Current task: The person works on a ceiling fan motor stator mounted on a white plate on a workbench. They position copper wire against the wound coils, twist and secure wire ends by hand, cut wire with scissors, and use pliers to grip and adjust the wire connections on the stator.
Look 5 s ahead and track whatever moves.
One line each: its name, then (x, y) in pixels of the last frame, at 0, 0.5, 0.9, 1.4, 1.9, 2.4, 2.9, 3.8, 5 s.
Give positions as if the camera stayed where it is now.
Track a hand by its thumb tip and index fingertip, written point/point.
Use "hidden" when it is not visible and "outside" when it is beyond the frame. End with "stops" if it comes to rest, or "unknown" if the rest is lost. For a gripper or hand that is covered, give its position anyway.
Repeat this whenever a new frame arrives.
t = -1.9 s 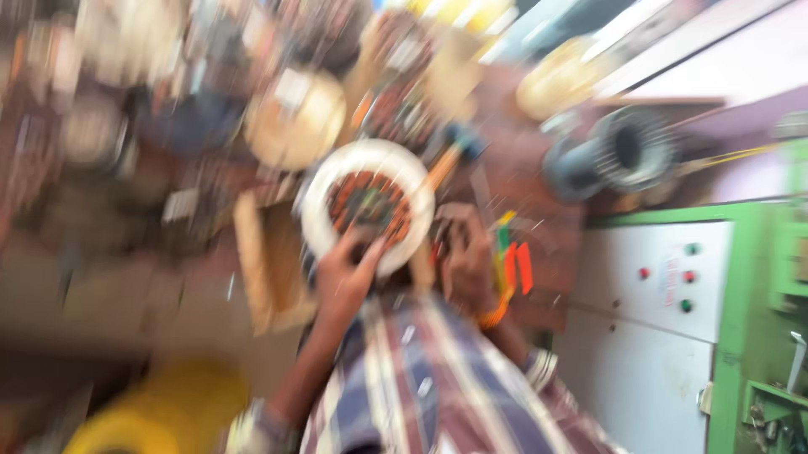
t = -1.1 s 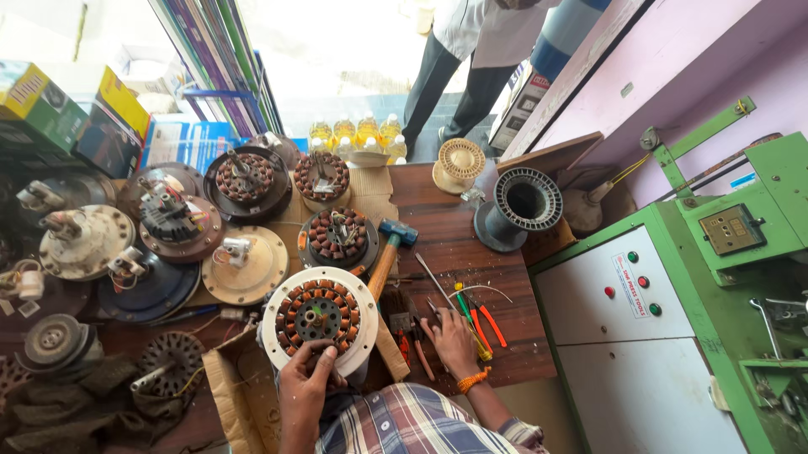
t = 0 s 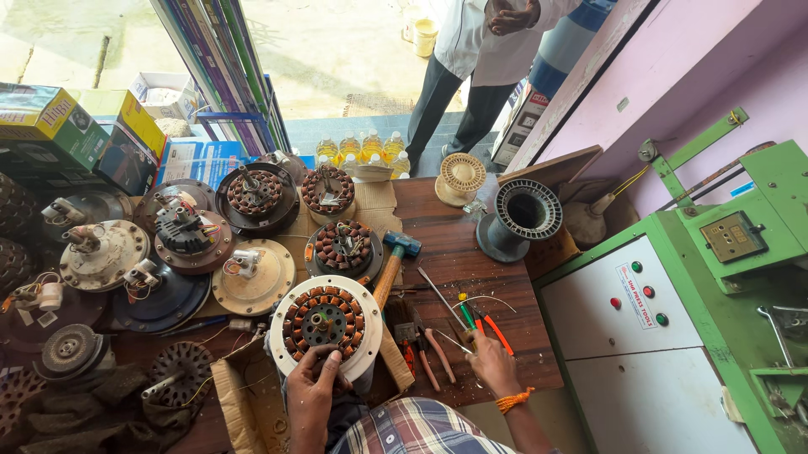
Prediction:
metal scissors: (461, 344) (490, 383) (468, 371) (462, 375) (461, 354) (439, 338) (450, 346) (452, 351) (455, 358)
right hand: (463, 351)/(468, 331) (496, 379)/(490, 365) (475, 330)/(462, 341) (464, 350)/(448, 352) (457, 343)/(455, 325) (441, 347)/(431, 333) (447, 343)/(442, 332) (450, 340)/(446, 334) (451, 332)/(444, 331)

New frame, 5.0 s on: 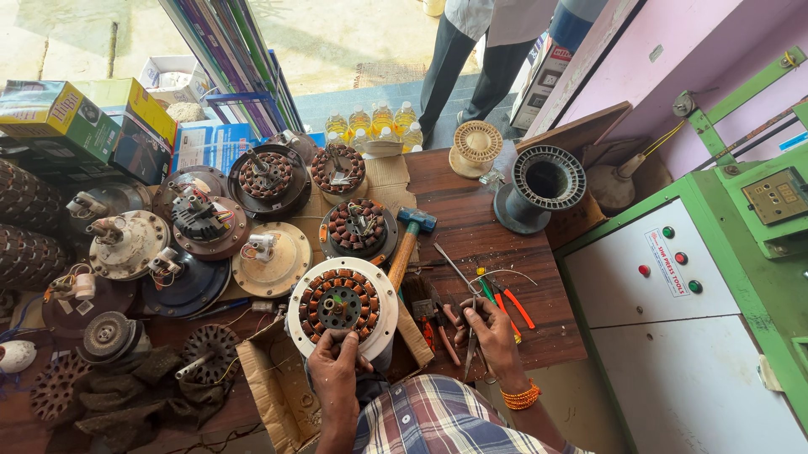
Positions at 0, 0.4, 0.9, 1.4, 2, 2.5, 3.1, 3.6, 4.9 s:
metal scissors: (472, 335) (462, 339) (473, 340) (464, 327) (410, 315) (382, 319) (394, 317) (391, 323) (391, 332)
left hand: (353, 333)/(357, 337) (354, 332)/(358, 335) (352, 330)/(356, 334) (357, 332)/(360, 337) (359, 330)/(363, 336) (360, 328)/(364, 334) (375, 330)/(376, 336) (379, 337)/(380, 340) (386, 348)/(382, 349)
right hand: (469, 307)/(463, 306) (466, 311)/(452, 310) (475, 306)/(465, 311) (461, 303)/(453, 309) (409, 322)/(407, 324) (384, 329)/(386, 322) (394, 325)/(395, 317) (391, 335)/(392, 328) (397, 332)/(392, 327)

